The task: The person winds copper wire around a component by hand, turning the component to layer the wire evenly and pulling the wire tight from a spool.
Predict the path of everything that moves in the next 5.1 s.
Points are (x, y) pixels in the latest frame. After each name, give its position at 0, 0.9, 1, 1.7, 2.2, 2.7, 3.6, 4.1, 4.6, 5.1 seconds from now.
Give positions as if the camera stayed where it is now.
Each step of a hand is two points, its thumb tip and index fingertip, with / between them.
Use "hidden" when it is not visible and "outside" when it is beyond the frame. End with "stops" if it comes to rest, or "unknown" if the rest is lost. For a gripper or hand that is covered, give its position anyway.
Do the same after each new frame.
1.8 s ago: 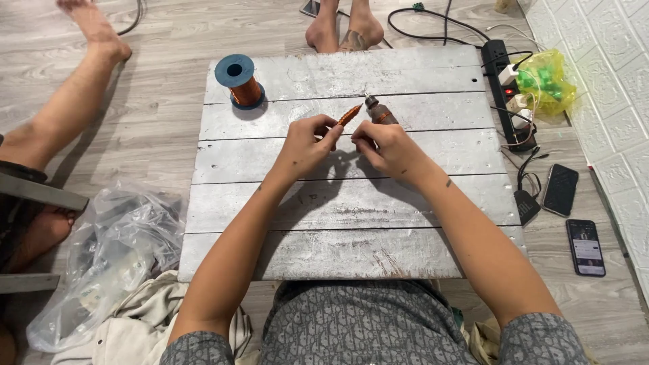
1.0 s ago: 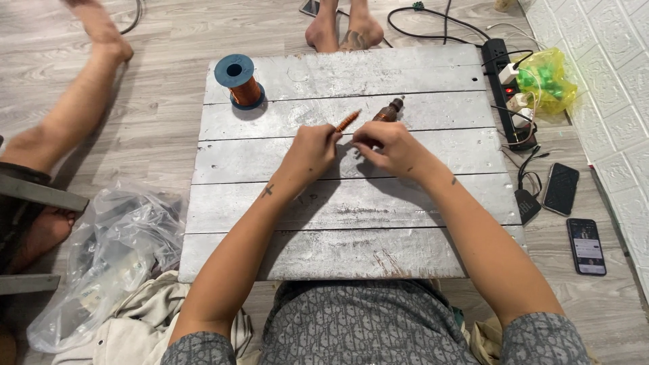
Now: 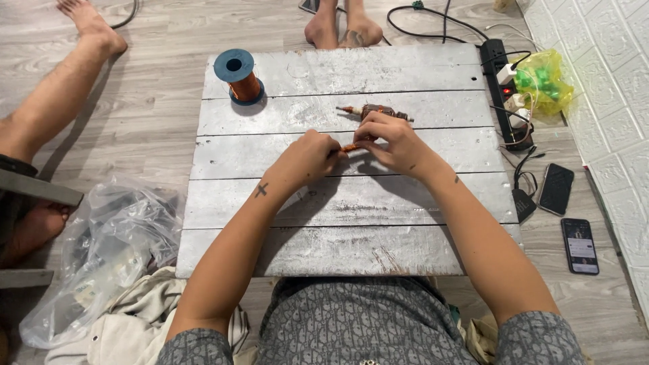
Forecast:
thin rod wound with copper wire: (349, 148) (340, 109) (338, 107) (317, 94) (317, 99) (307, 94) (277, 78) (193, 61) (162, 67) (163, 58)
motor armature: (377, 113) (377, 118) (377, 117) (388, 115) (391, 120) (391, 112) (411, 98) (418, 98) (438, 88) (421, 101)
left hand: (338, 156)/(336, 158) (344, 116)/(343, 113) (339, 114)/(340, 110) (319, 102)/(316, 98) (319, 107)/(316, 102) (311, 102)/(309, 100) (282, 86)/(287, 92) (200, 66)/(219, 75) (170, 72)/(186, 78) (170, 67)/(192, 73)
right hand: (357, 143)/(354, 141) (373, 132)/(369, 101) (375, 131)/(369, 102) (404, 113)/(375, 102) (399, 118)/(385, 108) (398, 121)/(391, 100) (414, 107)/(417, 86) (419, 108)/(422, 87) (433, 97)/(442, 82) (418, 111)/(429, 100)

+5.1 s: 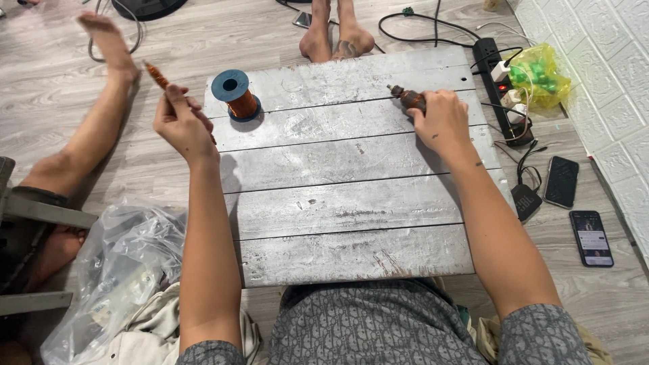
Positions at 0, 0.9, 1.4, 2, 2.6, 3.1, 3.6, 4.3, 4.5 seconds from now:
thin rod wound with copper wire: (160, 79) (345, 144) (359, 171) (335, 122) (337, 133) (360, 178) (345, 132) (355, 172) (344, 147)
left hand: (167, 86)/(188, 90) (338, 150)/(336, 157) (343, 177)/(347, 183) (327, 136)/(330, 155) (325, 144)/(329, 155) (347, 180)/(350, 192) (335, 144)/(337, 152) (345, 174)/(346, 178) (334, 156)/(333, 160)
right hand: (411, 111)/(421, 99) (341, 160)/(346, 155) (358, 147)/(357, 145) (349, 147)/(349, 148) (346, 159)/(348, 153) (347, 150)/(350, 150) (353, 155)/(356, 152) stops

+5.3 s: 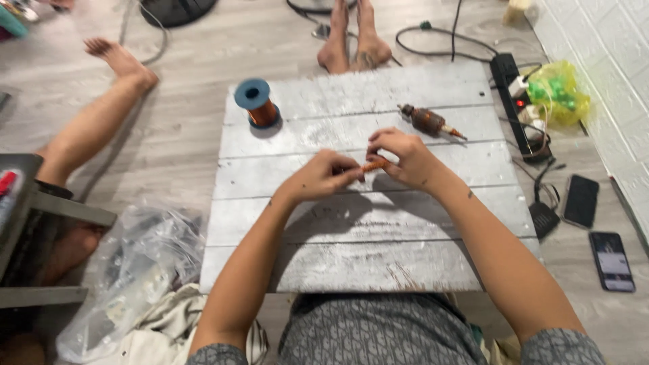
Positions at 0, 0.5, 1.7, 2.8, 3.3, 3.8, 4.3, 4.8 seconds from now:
thin rod wound with copper wire: (372, 165) (359, 148) (343, 123) (346, 126) (337, 119) (330, 118) (362, 137) (381, 184)
left hand: (362, 172)/(360, 184) (353, 157)/(348, 164) (351, 134)/(354, 140) (353, 137)/(352, 147) (344, 130)/(348, 140) (335, 127)/(336, 126) (359, 154)/(355, 147) (364, 189)/(364, 196)
right hand: (368, 156)/(368, 152) (363, 160)/(364, 158) (388, 132)/(369, 125) (380, 154)/(382, 150) (377, 163)/(382, 159) (381, 156)/(385, 150) (365, 155)/(374, 173) (372, 154)/(370, 159)

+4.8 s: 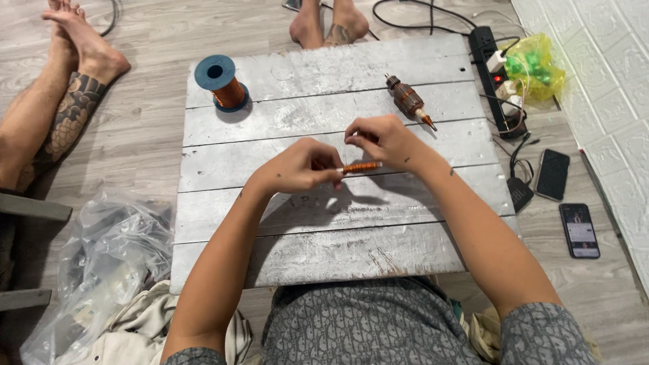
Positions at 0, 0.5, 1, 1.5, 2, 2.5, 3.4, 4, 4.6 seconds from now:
thin rod wound with copper wire: (359, 167) (329, 129) (273, 137) (293, 142) (312, 142) (332, 139) (354, 166) (335, 123) (343, 149)
left hand: (342, 173)/(342, 181) (323, 142)/(308, 162) (267, 149)/(264, 163) (287, 151)/(285, 167) (307, 153)/(305, 168) (324, 151)/(322, 165) (334, 171)/(336, 173) (322, 136)/(328, 136) (337, 152)/(335, 156)
right hand: (349, 135)/(347, 141) (356, 155)/(352, 155) (570, 224)/(566, 202) (563, 243)/(559, 220) (627, 205)/(631, 163) (524, 176)/(510, 152) (339, 138)/(342, 135) (343, 159)/(341, 156) (345, 145)/(344, 145)

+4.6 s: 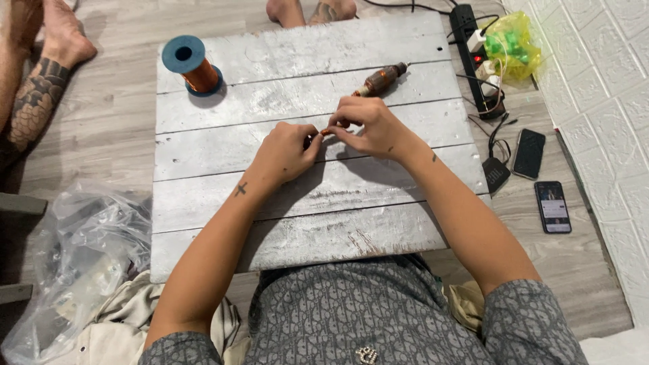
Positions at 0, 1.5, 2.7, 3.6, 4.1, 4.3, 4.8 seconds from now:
thin rod wound with copper wire: (327, 132) (336, 123) (318, 102) (319, 128) (327, 124) (332, 132) (340, 137)
left hand: (320, 136)/(318, 140) (325, 132)/(325, 145) (307, 114)/(307, 119) (315, 136)/(296, 143) (323, 129)/(302, 134) (329, 140)/(310, 142) (337, 144)/(318, 148)
right hand: (328, 128)/(327, 127) (334, 126)/(328, 125) (322, 131)/(321, 125) (422, 59)/(416, 65) (446, 74)/(447, 101) (443, 78)/(445, 97) (446, 93)/(452, 112)

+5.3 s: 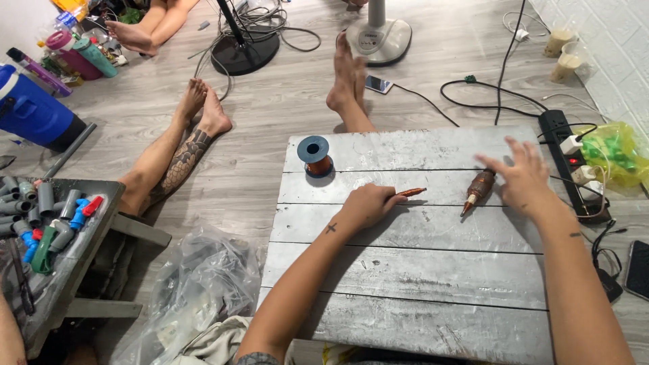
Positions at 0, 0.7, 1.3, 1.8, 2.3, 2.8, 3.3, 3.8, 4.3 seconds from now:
thin rod wound with copper wire: (409, 193) (355, 176) (220, 150) (246, 162) (276, 177) (401, 200) (404, 198) (412, 236) (392, 176)
motor armature: (480, 187) (471, 177) (476, 177) (489, 167) (498, 165) stops
left hand: (403, 197)/(388, 206) (351, 184)/(332, 199) (222, 162)/(229, 163) (140, 180)/(150, 192) (278, 181)/(275, 202) (389, 210)/(371, 218) (383, 208)/(379, 221) (386, 236)/(382, 250) (372, 190)/(377, 200)
right hand: (510, 193)/(477, 155) (481, 189)/(472, 160) (491, 185)/(483, 160) (493, 179)/(494, 154) (478, 163)/(477, 127) (391, 211)/(396, 215) (400, 222)/(397, 215) (408, 197)/(409, 196) (400, 204)/(400, 204)

